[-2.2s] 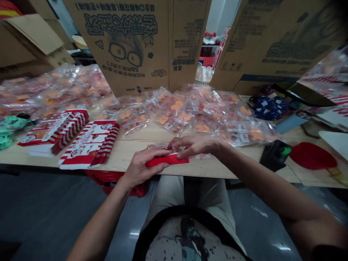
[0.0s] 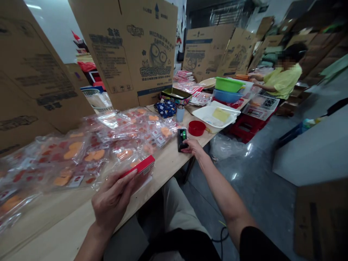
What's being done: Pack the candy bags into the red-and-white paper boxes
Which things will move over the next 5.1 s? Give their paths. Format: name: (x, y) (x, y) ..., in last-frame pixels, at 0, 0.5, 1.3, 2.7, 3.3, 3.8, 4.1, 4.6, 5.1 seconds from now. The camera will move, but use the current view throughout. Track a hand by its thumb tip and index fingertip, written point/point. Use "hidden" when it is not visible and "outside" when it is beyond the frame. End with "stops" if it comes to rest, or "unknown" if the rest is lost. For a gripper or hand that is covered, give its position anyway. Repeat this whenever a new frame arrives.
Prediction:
red-and-white paper box: (139, 173) (139, 170) (117, 182) (87, 222) (28, 248) (36, 251) (40, 252) outside outside
clear candy bag: hidden hidden hidden hidden (109, 188) (121, 183) (126, 181) (127, 189) (126, 200)
left hand: (132, 179)/(137, 171) (133, 177)/(137, 170) (131, 182)/(121, 170) (56, 210)/(44, 204) (36, 260)/(53, 255) unknown
right hand: (181, 139)/(182, 141) (180, 145)/(181, 146) (132, 177)/(132, 156) (127, 189)/(123, 175) (77, 204)/(79, 192) (126, 182)/(125, 169) (140, 176)/(141, 157) (146, 172)/(148, 171) (146, 216)/(131, 194)

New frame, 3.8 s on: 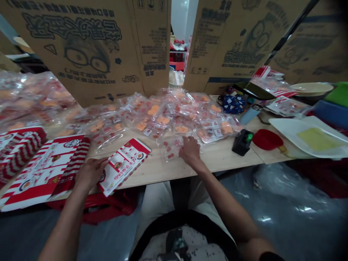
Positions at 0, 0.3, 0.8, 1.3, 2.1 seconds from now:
red-and-white paper box: (135, 157) (132, 159) (122, 159) stops
clear candy bag: (177, 147) (177, 148) (178, 154) (177, 162) (175, 145)
right hand: (182, 149)/(183, 138) (191, 150)/(196, 136) (198, 150)/(198, 151) (186, 183)/(181, 159) (184, 156)/(180, 150)

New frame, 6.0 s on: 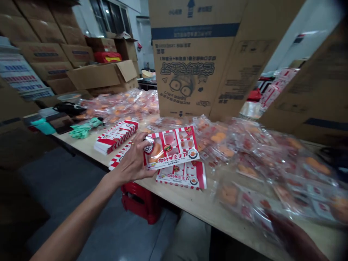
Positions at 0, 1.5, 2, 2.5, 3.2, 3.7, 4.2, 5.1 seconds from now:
red-and-white paper box: (182, 176) (182, 176) (182, 176) (182, 176) (201, 168) (201, 178) (206, 180) (204, 173)
clear candy bag: hidden (252, 207) (252, 203) (248, 184) (263, 179) (275, 214) (267, 209) (257, 203)
red-and-white paper box with candy inside: (172, 147) (202, 158) (161, 146) (130, 137) stops
left hand: (157, 168)/(153, 145) (182, 179)/(184, 144) unknown

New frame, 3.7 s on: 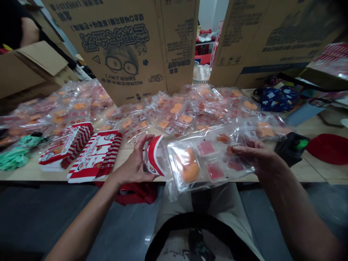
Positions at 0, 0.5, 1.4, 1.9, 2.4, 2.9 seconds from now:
red-and-white paper box: (154, 155) (160, 155) (159, 149) (160, 156) stops
clear candy bag: (207, 157) (203, 156) (198, 155) (204, 159) (197, 156) (196, 160)
left hand: (158, 177)/(147, 136) (164, 178)/(154, 137) (166, 167)/(152, 130) (169, 174)/(167, 137) (170, 170)/(176, 144) (171, 173)/(173, 143)

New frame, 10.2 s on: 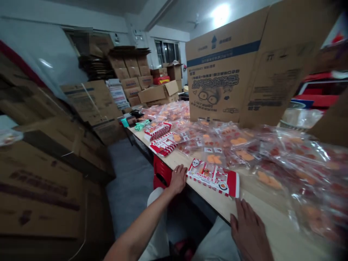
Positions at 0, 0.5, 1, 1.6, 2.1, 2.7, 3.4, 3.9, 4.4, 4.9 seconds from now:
red-and-white paper box: (213, 177) (213, 177) (214, 172) (227, 194) (233, 196) (236, 199) (234, 198) (232, 197) (236, 184) (231, 171)
left hand: (186, 175)/(187, 169) (185, 174)/(187, 167) (209, 189)/(215, 181) (210, 219)/(226, 220) (210, 191)/(215, 174) (210, 192)/(209, 172) (212, 195)/(226, 166) (213, 202)/(226, 187) (239, 201)/(245, 185) (229, 163)/(221, 147)

